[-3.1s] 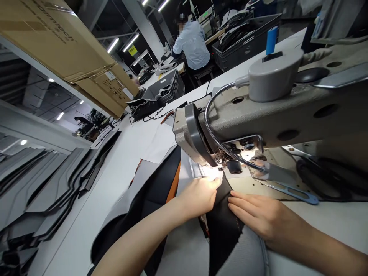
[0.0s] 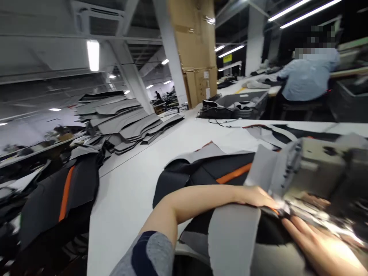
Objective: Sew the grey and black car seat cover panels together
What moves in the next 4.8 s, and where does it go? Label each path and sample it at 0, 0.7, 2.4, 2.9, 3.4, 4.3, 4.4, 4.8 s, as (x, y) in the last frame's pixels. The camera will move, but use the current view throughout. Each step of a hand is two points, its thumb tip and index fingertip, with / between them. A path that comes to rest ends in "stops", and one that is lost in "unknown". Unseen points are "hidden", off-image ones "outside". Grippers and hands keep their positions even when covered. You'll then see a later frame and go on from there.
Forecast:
grey and black seat cover with orange stripe: (230, 188) (230, 186) (234, 180) (230, 180) (228, 180) (233, 177) (231, 177) (228, 181)
left hand: (280, 211)/(272, 213) (291, 209)/(280, 211) (290, 216)/(292, 220) (285, 232)/(291, 223) (291, 224)/(292, 225) (281, 223)/(279, 226) (287, 227)/(288, 234) (281, 234)/(291, 225)
right hand: (304, 244)/(280, 229) (302, 242)/(284, 218) (292, 255)/(283, 255) (279, 258)/(269, 238) (282, 260)/(270, 235) (291, 265)/(290, 272) (278, 265)/(267, 254) (254, 263)/(250, 239)

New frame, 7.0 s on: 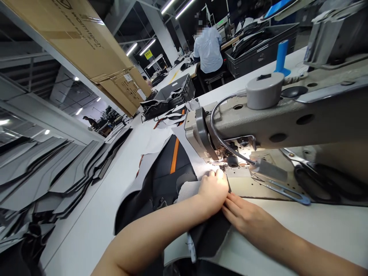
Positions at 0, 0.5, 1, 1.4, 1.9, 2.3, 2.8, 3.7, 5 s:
grey and black seat cover with orange stripe: (170, 182) (169, 183) (172, 177) (173, 179) (173, 192) (171, 189) (173, 183) (175, 170) (174, 165)
left hand: (220, 183)/(221, 179) (219, 202)/(222, 197) (218, 185)/(222, 180) (195, 163)/(197, 166) (177, 275)/(183, 272) (208, 238)/(214, 226) (212, 207)/(221, 203) (211, 182)/(221, 183) (212, 173)/(221, 178)
right hand: (234, 215)/(220, 205) (224, 228)/(215, 216) (226, 210)/(215, 197) (226, 212)/(215, 199) (230, 230)/(208, 221) (225, 257)/(202, 233) (219, 247)/(202, 230) (212, 226)/(207, 206) (215, 215)/(214, 194)

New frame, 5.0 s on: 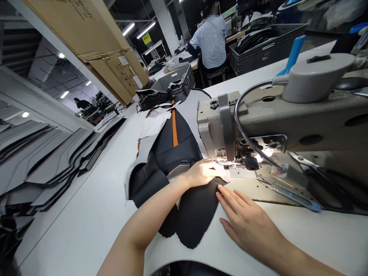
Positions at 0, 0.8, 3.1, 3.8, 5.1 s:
grey and black seat cover with orange stripe: (174, 161) (165, 158) (159, 213) (160, 203) hidden
left hand: (214, 172)/(223, 177) (217, 160)/(222, 164) (196, 210)/(200, 200) (216, 181)/(222, 171) unknown
right hand: (220, 218)/(217, 195) (222, 216)/(215, 199) (222, 200)/(206, 193) (235, 187)/(222, 182) unknown

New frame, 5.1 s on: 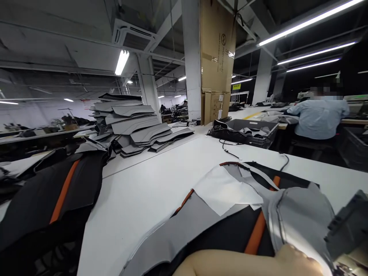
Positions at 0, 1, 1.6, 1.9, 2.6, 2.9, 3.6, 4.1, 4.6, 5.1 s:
grey and black seat cover with orange stripe: hidden (306, 214) (367, 271) (367, 271) (367, 271) outside (362, 251) (355, 253) (328, 240) (319, 236)

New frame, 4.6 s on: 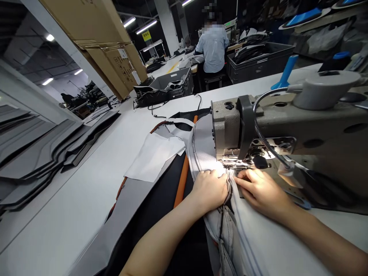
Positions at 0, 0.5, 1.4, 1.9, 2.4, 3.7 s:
grey and black seat cover with orange stripe: (173, 192) (165, 194) (171, 190) (175, 187) (167, 176) (163, 204)
white strip with blue lines: (247, 234) (248, 233) (251, 222) (256, 228) (251, 225) (256, 229)
right hand: (242, 185)/(233, 180) (236, 184)/(227, 174) (235, 185)/(242, 191) (242, 178)/(236, 175) (237, 182)/(228, 175) (249, 184)/(236, 178)

